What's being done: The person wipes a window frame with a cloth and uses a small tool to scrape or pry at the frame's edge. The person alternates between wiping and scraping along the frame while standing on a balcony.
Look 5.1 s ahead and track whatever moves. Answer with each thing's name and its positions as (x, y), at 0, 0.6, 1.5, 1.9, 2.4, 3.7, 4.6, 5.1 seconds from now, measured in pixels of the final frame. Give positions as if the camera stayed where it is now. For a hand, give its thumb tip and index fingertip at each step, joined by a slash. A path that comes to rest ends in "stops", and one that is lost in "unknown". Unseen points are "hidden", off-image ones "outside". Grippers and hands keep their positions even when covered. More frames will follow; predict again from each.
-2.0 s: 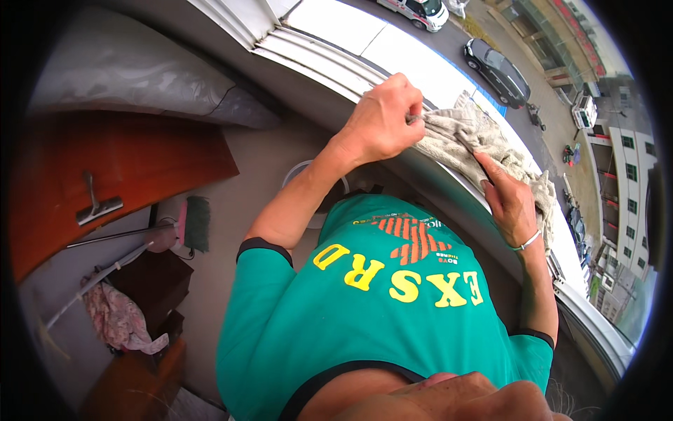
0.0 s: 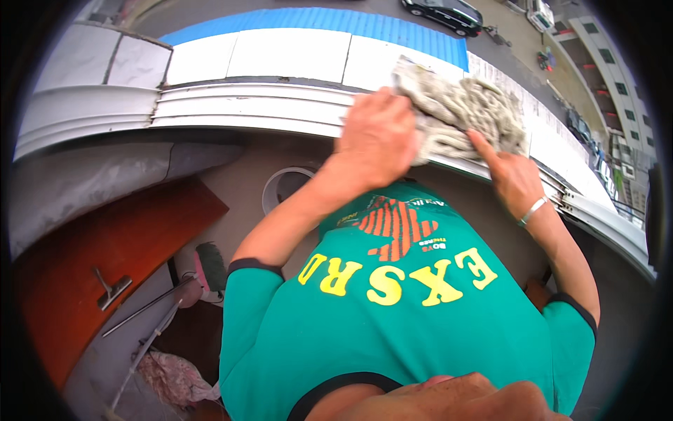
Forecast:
beige cleaning cloth: (461, 111) (515, 137) (399, 91) (457, 104) (414, 127) (475, 125) (437, 110) (532, 165)
thin dark scraping tool: (467, 131) (493, 142) (393, 105) (496, 132) (553, 139) (517, 119) (572, 201) (557, 231)
left hand: (421, 137)/(414, 119) (463, 176)/(455, 133) (356, 120)/(293, 86) (454, 162)/(420, 119) (266, 70)/(283, 70) (467, 167)/(450, 147) (381, 125)/(398, 100) (520, 171)/(533, 161)
right hand: (499, 164)/(474, 126) (518, 175)/(498, 138) (420, 131)/(396, 99) (494, 159)/(504, 129) (540, 160)/(556, 140) (510, 144)/(521, 122) (557, 200)/(569, 191) (538, 231)/(548, 225)

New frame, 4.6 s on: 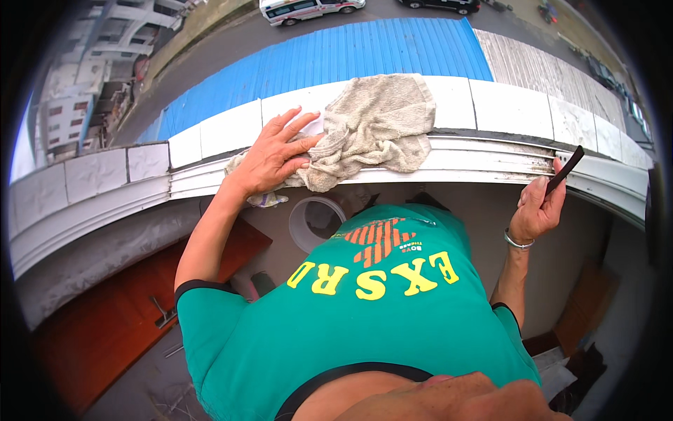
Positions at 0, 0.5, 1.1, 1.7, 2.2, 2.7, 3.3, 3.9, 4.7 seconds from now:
beige cleaning cloth: (363, 128) (507, 143) (445, 79) (311, 147) (465, 155) (454, 147) (354, 129) (288, 140) (287, 141)
thin dark scraping tool: (564, 172) (562, 215) (556, 194) (542, 171) (552, 223) (508, 139) (565, 158) (309, 172) (327, 153)
left hand: (309, 163)/(321, 136) (492, 155)/(508, 138) (421, 16)/(432, 16) (341, 198)/(358, 187) (507, 168)/(530, 138) (410, 167)/(424, 152) (246, 160)/(248, 146) (248, 202)/(253, 188) (317, 184)/(299, 170)
right hand: (542, 177)/(557, 159) (535, 221)/(549, 210) (525, 205)/(540, 190) (514, 193)/(528, 174) (533, 227)/(541, 211) (511, 152)/(508, 134) (556, 163)/(550, 156) (336, 173)/(309, 164) (362, 149)/(337, 145)

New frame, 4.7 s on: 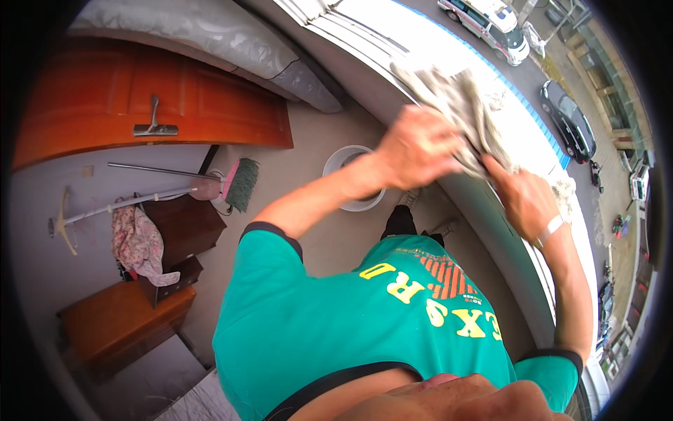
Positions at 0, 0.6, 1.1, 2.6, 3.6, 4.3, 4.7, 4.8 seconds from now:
beige cleaning cloth: (471, 118) (555, 276) (551, 254) (385, 64) (372, 59) (399, 69) (465, 120) (505, 165)
thin dark scraping tool: (482, 158) (538, 329) (527, 266) (410, 86) (328, 28) (419, 85) (474, 137) (511, 194)
left hand: (458, 168)/(456, 145) (504, 327)/(531, 321) (512, 266)/(509, 251) (336, 175)/(334, 169) (347, 161)/(347, 156) (348, 157)/(347, 153) (372, 97)/(360, 82) (387, 94)/(374, 77)
right hand: (507, 186)/(493, 162) (547, 334)/(543, 341) (533, 294)/(534, 266) (433, 103)/(413, 77) (343, 33)/(339, 29) (350, 45)/(338, 30) (497, 174)/(481, 135) (526, 228)/(517, 191)

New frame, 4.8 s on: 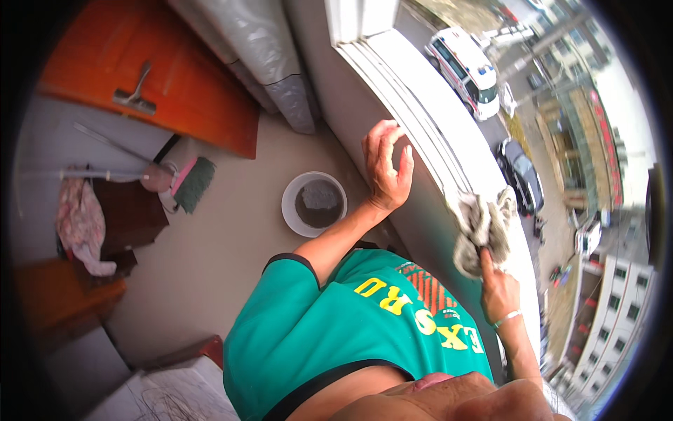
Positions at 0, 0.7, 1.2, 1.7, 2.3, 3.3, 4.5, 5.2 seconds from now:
beige cleaning cloth: (481, 226) (513, 330) (531, 348) (510, 316) (562, 261) (529, 285) (512, 265) (509, 260)
thin dark scraping tool: (481, 250) (504, 362) (497, 376) (425, 366) (423, 349) (423, 350) (414, 348) (469, 349)
left hand: (405, 148)/(400, 130) (431, 156)/(440, 137) (511, 334)/(524, 341) (493, 325)/(502, 334) (607, 230)/(613, 229) (546, 286)/(550, 282) (494, 307)/(498, 312) (515, 250)/(524, 247)
right hand: (490, 279)/(486, 249) (503, 373)/(505, 366) (483, 393)/(500, 382) (411, 373)/(426, 370) (409, 356)/(424, 354) (414, 353)/(426, 351) (406, 350)/(417, 347) (461, 353)/(480, 348)

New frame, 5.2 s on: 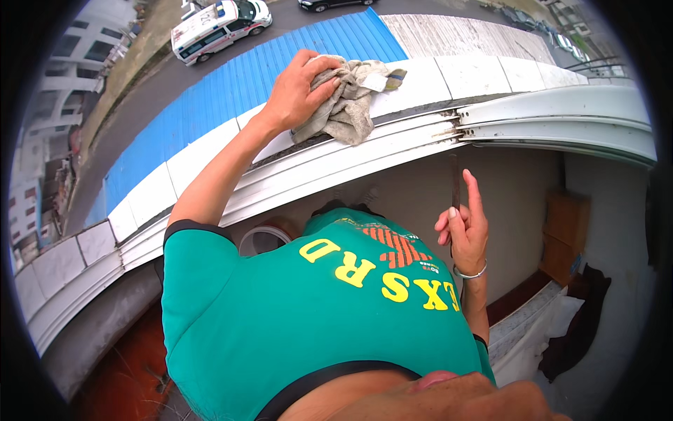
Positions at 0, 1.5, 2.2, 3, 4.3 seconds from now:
beige cleaning cloth: (345, 100) (336, 130) stops
thin dark scraping tool: (456, 192) (447, 193) (446, 202) (457, 190) (438, 196)
left hand: (335, 84)/(336, 66) (442, 136)/(441, 131) (446, 140)/(441, 133) (454, 136)/(456, 129) (441, 124)/(441, 119)
right hand: (454, 209)/(465, 172) (449, 195)/(455, 173) (448, 197)/(457, 176) (453, 195)/(461, 176) (439, 192)/(445, 173)

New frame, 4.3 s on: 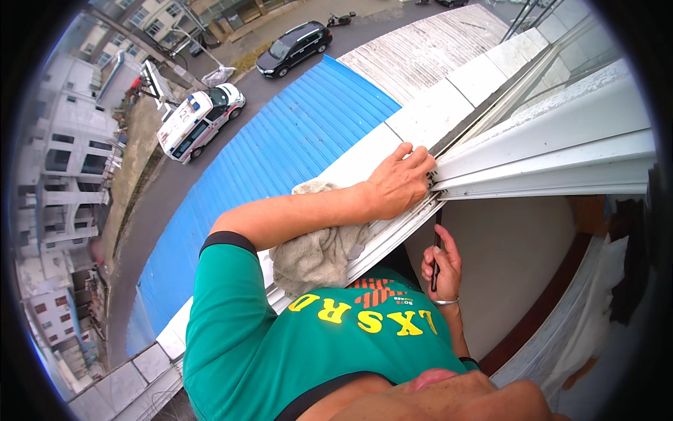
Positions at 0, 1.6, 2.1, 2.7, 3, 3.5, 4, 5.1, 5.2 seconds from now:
thin dark scraping tool: (436, 250) (430, 252) (430, 252) (436, 245) (426, 238) (446, 244) (449, 237) (457, 207) (454, 201)
left hand: (412, 188)/(410, 181) (400, 189)/(418, 183) (420, 194)/(419, 191) (362, 132)/(361, 119) (404, 213)/(420, 202) (413, 210)/(422, 204) (404, 194)/(408, 185) (406, 189)/(411, 185) (406, 189)/(411, 185)
right hand: (435, 248)/(436, 226) (429, 247)/(427, 226) (428, 250)/(428, 229) (433, 260)/(438, 233) (425, 254)/(430, 223) (445, 257)/(443, 234) (447, 241)/(445, 224) (436, 199)/(441, 202) (432, 193)/(439, 202)

